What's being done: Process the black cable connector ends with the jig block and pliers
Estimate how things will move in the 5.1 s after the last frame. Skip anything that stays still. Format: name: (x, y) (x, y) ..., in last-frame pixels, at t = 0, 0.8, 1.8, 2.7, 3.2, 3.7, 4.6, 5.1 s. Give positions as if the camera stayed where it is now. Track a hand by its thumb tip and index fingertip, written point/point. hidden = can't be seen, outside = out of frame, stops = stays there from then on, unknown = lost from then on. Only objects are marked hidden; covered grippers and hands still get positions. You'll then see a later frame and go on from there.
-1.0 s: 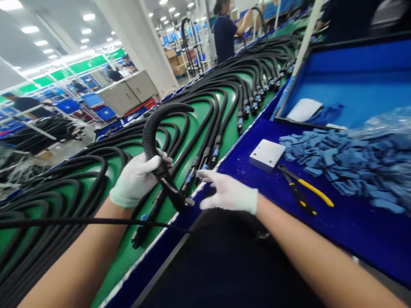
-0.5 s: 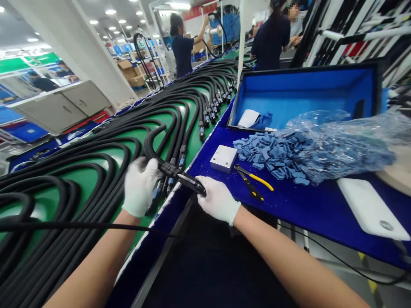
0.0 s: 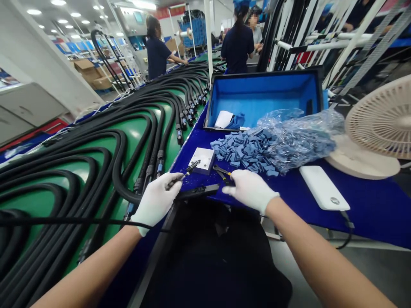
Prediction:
black corrugated hose with connector: (117, 175) (121, 166) (125, 163) (130, 169) (136, 158) (133, 102) (162, 97) (164, 91)
yellow-handled pliers: (223, 175) (203, 173) (206, 172) (231, 182) stops
small blue plastic clip: hidden hidden hidden hidden hidden (271, 175) (220, 168) (203, 152)
left hand: (182, 183)/(185, 175) (193, 167)/(194, 162) (206, 161)/(207, 153) (212, 188)/(223, 179) (204, 186)/(203, 187) (179, 139)/(176, 136) (190, 128)/(189, 132) (193, 131)/(191, 131)
right hand: (225, 187)/(230, 183) (216, 191)/(194, 176) (213, 183)/(211, 183) (218, 200)/(215, 178) (219, 193)/(222, 178) (268, 176)/(276, 175) (220, 173)/(215, 168) (201, 157)/(203, 159)

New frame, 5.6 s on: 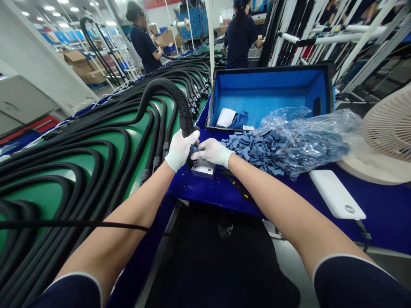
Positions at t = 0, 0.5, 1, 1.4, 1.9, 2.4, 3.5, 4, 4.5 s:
black corrugated hose with connector: (167, 86) (131, 158) (134, 165) (134, 165) (134, 165) (134, 165) hidden hidden hidden
black corrugated hose with connector: hidden (117, 167) (91, 188) (127, 153) (93, 185) (100, 193) hidden hidden hidden
black corrugated hose with connector: hidden hidden hidden hidden hidden hidden (127, 183) (127, 172) (128, 171)
yellow-handled pliers: (238, 186) (238, 186) (238, 186) (238, 186) (238, 186) (238, 186) (235, 178) (213, 185) (215, 185)
small blue plastic clip: (195, 150) (119, 212) hidden hidden hidden hidden hidden hidden hidden
left hand: (199, 133)/(197, 131) (123, 197)/(120, 195) (69, 260)/(83, 246) (160, 210)/(160, 201) (103, 224)/(101, 209) unknown
right hand: (191, 157)/(200, 159) (194, 159)/(196, 161) (177, 182)/(175, 180) (154, 236)/(147, 218) (163, 260)/(158, 250) (165, 260)/(159, 252) (244, 189)/(245, 187) (218, 206)/(202, 194) unknown

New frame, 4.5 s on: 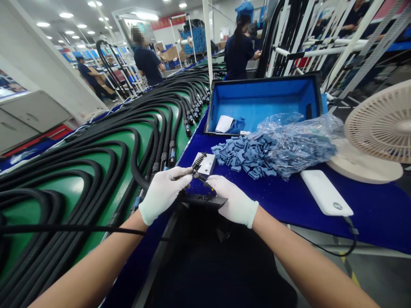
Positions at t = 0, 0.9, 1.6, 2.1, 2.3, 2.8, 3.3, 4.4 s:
black corrugated hose with connector: (134, 167) (139, 164) (145, 167) (138, 175) (142, 165) (146, 112) (161, 100) (171, 98)
yellow-handled pliers: (206, 180) (208, 182) (234, 186) stops
small blue plastic clip: hidden hidden hidden hidden hidden hidden (232, 164) (192, 152)
left hand: (193, 176)/(195, 170) (204, 165)/(206, 158) (217, 192)/(225, 188) (215, 200)/(221, 167) (215, 192)/(214, 189) (186, 147)/(185, 145) (192, 134)/(191, 132) (196, 137)/(196, 136)

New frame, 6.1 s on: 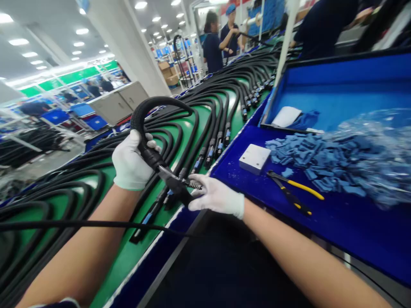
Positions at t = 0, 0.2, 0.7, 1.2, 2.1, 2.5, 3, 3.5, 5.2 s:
black corrugated hose with connector: (143, 110) (181, 124) (197, 144) (203, 136) (207, 136) (206, 134) (213, 133) (201, 150) (253, 64)
yellow-handled pliers: (292, 190) (292, 190) (282, 177) (254, 169) (257, 176) (271, 170) (280, 179) (290, 190) (290, 190)
left hand: (137, 130)/(150, 130) (189, 148)/(186, 142) (241, 174)/(241, 169) (251, 162)/(249, 156) (271, 155)/(272, 149) (267, 144)/(265, 135) (276, 173)/(285, 169) (272, 184)/(289, 171) (265, 123)/(259, 119)
right hand: (190, 209)/(186, 178) (220, 205)/(217, 194) (298, 194)/(301, 192) (271, 194)/(253, 182) (264, 183)/(264, 183) (281, 187)/(277, 171) (284, 184)/(287, 169) (278, 198)/(279, 177) (270, 157)/(266, 154)

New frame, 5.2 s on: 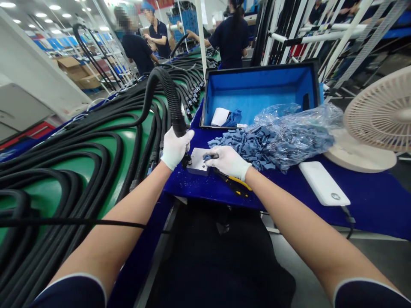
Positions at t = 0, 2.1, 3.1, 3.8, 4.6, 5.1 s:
black corrugated hose with connector: (164, 77) (127, 156) hidden hidden hidden hidden
black corrugated hose with connector: hidden hidden (72, 160) (132, 171) (132, 162) (132, 162)
yellow-handled pliers: (234, 182) (234, 182) (234, 182) (222, 175) (206, 172) hidden
left hand: (194, 133)/(189, 129) (86, 220)/(87, 209) unknown
right hand: (208, 163)/(204, 160) (191, 162)/(190, 161) (160, 235)/(149, 207) (234, 187)/(234, 183) (220, 189)/(206, 184) unknown

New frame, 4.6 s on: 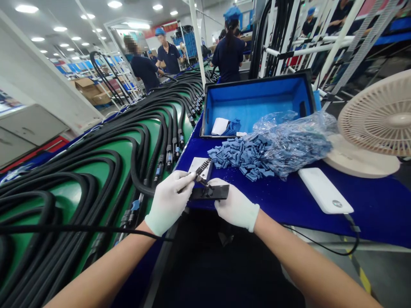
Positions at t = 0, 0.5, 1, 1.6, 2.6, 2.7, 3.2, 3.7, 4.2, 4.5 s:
black corrugated hose with connector: (134, 174) (134, 174) (126, 178) (137, 179) (150, 130) (151, 125) (156, 103) (152, 101) (159, 103) (160, 102)
yellow-handled pliers: (204, 181) hidden hidden hidden (227, 188) stops
small blue plastic clip: hidden hidden hidden hidden hidden hidden (254, 183) (251, 183) (204, 160) (192, 158)
left hand: (195, 182)/(200, 176) (203, 169)/(206, 163) (199, 167)/(203, 160) (209, 191)/(216, 178) unknown

